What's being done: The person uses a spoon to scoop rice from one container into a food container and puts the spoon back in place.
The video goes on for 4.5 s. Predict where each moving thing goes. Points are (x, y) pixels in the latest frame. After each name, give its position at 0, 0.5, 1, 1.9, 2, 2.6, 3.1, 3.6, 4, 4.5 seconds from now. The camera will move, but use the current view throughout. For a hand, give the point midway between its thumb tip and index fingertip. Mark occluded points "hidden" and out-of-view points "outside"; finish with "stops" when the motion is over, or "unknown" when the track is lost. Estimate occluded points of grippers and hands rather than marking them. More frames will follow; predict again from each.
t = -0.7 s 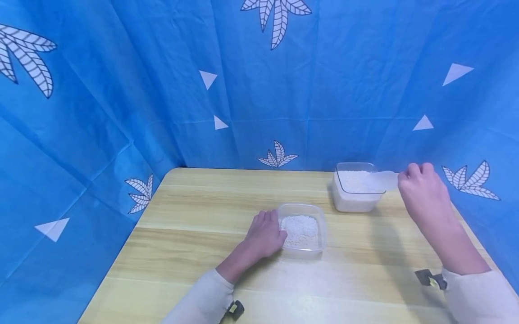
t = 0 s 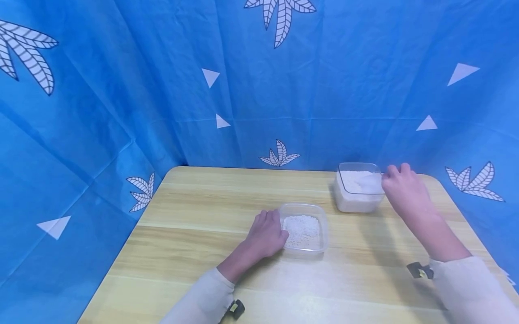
translucent plastic scoop: (371, 182) (368, 183) (368, 185) (370, 184) (371, 184) (370, 183) (367, 190) (359, 201) (351, 210) (344, 218)
right hand: (391, 183) (389, 187) (393, 192) (395, 194) (395, 194) (396, 191) (391, 198) (381, 208) (373, 213) (368, 220)

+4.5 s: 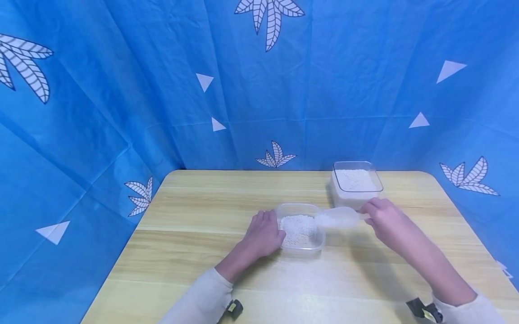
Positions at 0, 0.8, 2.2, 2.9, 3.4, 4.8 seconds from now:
translucent plastic scoop: (339, 217) (337, 222) (331, 223) (340, 209) (357, 191) (377, 174)
right hand: (362, 218) (365, 216) (354, 212) (367, 203) (387, 191) (405, 172)

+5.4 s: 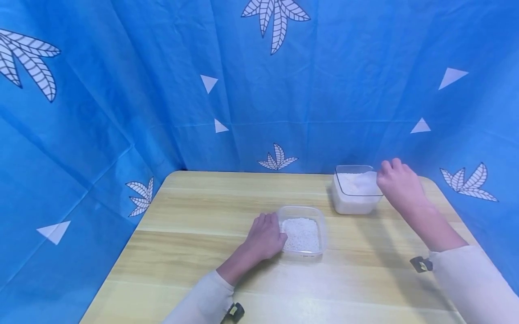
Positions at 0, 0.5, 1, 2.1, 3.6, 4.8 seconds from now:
translucent plastic scoop: (368, 181) (365, 183) (363, 185) (365, 186) (364, 186) (340, 205)
right hand: (388, 175) (382, 180) (380, 183) (389, 191) (384, 192) (358, 209)

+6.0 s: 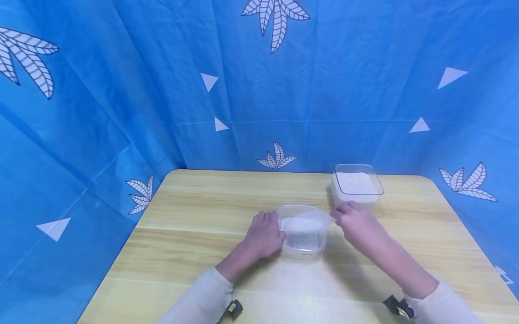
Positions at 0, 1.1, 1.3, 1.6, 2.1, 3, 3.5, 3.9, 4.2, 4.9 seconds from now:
translucent plastic scoop: (310, 221) (306, 226) (304, 226) (305, 226) (306, 227) (330, 203) (349, 192) (362, 187) (367, 183) (369, 184)
right hand: (332, 219) (330, 218) (330, 217) (330, 216) (329, 215) (355, 205) (376, 195) (387, 189) (394, 186) (393, 184)

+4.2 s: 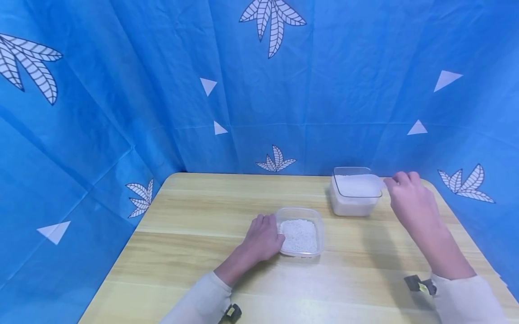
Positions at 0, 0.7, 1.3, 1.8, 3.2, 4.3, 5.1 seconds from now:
translucent plastic scoop: (364, 184) (367, 185) (364, 186) (363, 187) (361, 186) (346, 198) (331, 212)
right hand: (391, 187) (390, 185) (380, 186) (381, 186) (384, 189) (366, 204) (350, 213)

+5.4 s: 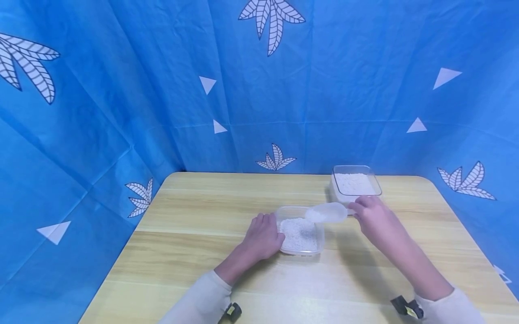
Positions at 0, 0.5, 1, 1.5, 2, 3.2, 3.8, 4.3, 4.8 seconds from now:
translucent plastic scoop: (329, 213) (330, 214) (329, 217) (327, 219) (328, 216) (368, 177) (369, 173) (366, 175) (358, 177)
right hand: (350, 212) (353, 211) (355, 214) (352, 214) (354, 214) (396, 173) (390, 167) (385, 170) (371, 179)

